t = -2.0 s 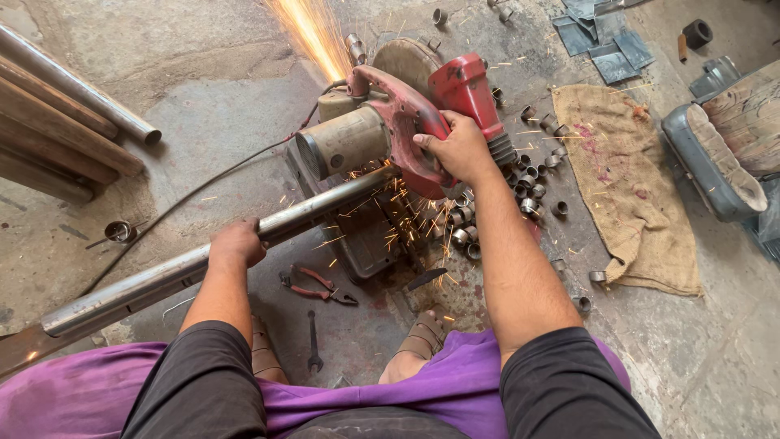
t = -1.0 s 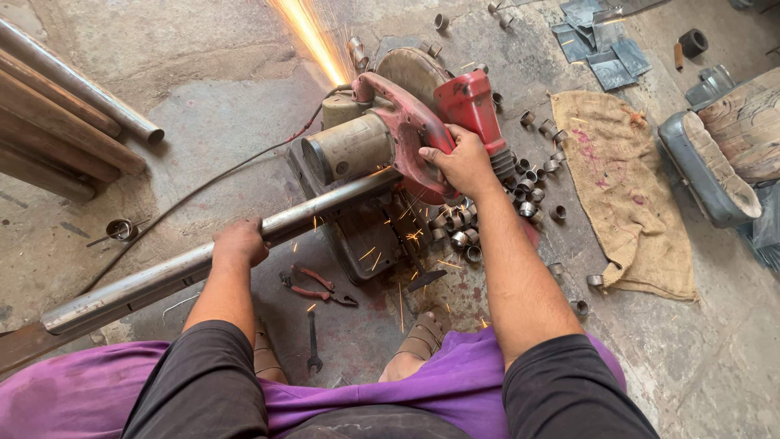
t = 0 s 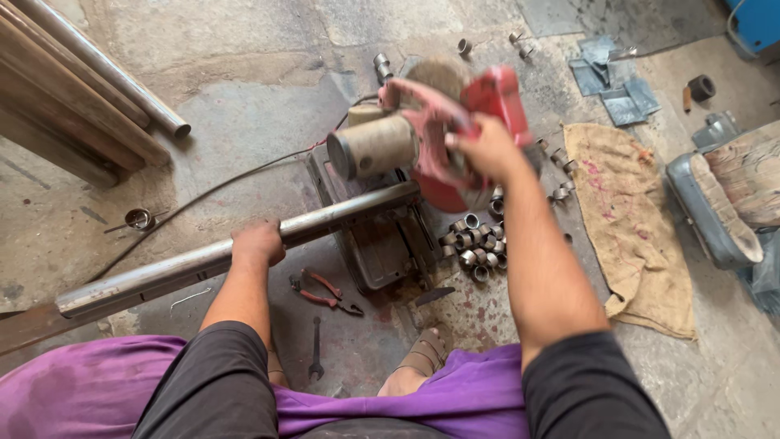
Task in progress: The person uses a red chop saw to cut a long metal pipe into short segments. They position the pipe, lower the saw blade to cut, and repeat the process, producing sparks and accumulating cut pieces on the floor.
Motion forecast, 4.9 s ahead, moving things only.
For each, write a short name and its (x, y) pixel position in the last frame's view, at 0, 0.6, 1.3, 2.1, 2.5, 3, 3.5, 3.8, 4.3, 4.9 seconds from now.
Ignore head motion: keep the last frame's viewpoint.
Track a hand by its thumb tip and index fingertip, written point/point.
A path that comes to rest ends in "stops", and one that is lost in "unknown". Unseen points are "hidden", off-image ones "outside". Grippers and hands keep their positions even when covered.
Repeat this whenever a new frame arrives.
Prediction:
red chop saw: (424, 137) (423, 97) (419, 95) (419, 93) (418, 95) (421, 104) (423, 112) (425, 117) stops
long shiny metal pipe: (241, 246) (253, 239) (256, 235) (267, 232) (267, 232) (269, 232) (264, 231) stops
left hand: (282, 248)/(275, 229) (273, 246)/(266, 226) (274, 241)/(271, 220) (284, 238)/(282, 216) (293, 238)/(286, 218) stops
right hand: (449, 144)/(454, 131) (436, 32)/(442, 29) (433, 30)/(437, 31) (436, 30)/(440, 31) (434, 29)/(440, 30) (433, 68)/(439, 51) (436, 92)/(444, 85) (439, 107)/(448, 102) (439, 114)/(444, 108) (439, 115)/(444, 109)

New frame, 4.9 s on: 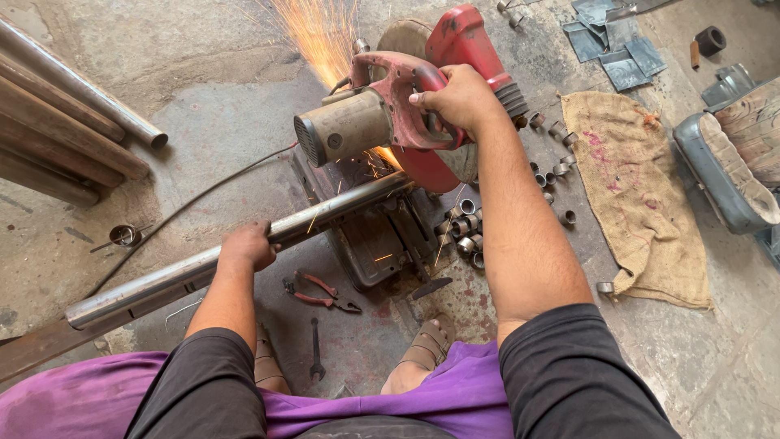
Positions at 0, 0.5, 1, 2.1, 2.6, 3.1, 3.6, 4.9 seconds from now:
red chop saw: (400, 115) (399, 115) (400, 118) (400, 122) (399, 125) (399, 129) (399, 133) (403, 144)
right hand: (415, 105)/(421, 97) (416, 105)/(422, 98) (416, 107)/(423, 99) (416, 113)/(424, 107) (416, 118)/(425, 112) (416, 126)/(426, 115) (417, 132)/(425, 121) (420, 153)/(427, 136)

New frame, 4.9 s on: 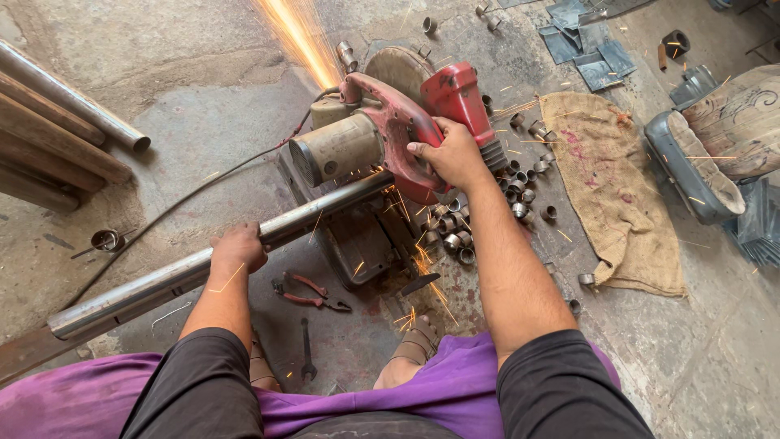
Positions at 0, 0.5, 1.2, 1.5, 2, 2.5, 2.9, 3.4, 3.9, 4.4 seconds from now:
red chop saw: (392, 139) (394, 142) (394, 144) (393, 144) (395, 149) (384, 98) (377, 79) stops
long shiny metal pipe: (224, 251) (226, 252) (225, 251) (225, 251) (226, 251) (227, 238) (211, 235) (226, 229) (220, 219) (242, 227)
left hand: (267, 248)/(254, 232) (268, 249)/(255, 232) (267, 248)/(255, 232) (268, 248)/(255, 232) (268, 246)/(257, 230) (253, 242)/(250, 223) (237, 240)/(234, 213) (250, 231)/(244, 204) (254, 219)/(257, 192) (267, 228)/(266, 206)
right hand: (410, 148)/(417, 131) (410, 155)/(417, 136) (411, 159)/(418, 139) (411, 159)/(418, 139) (411, 168)/(421, 143) (393, 68)/(403, 64) (378, 31)/(390, 30) (376, 22)/(385, 17) stops

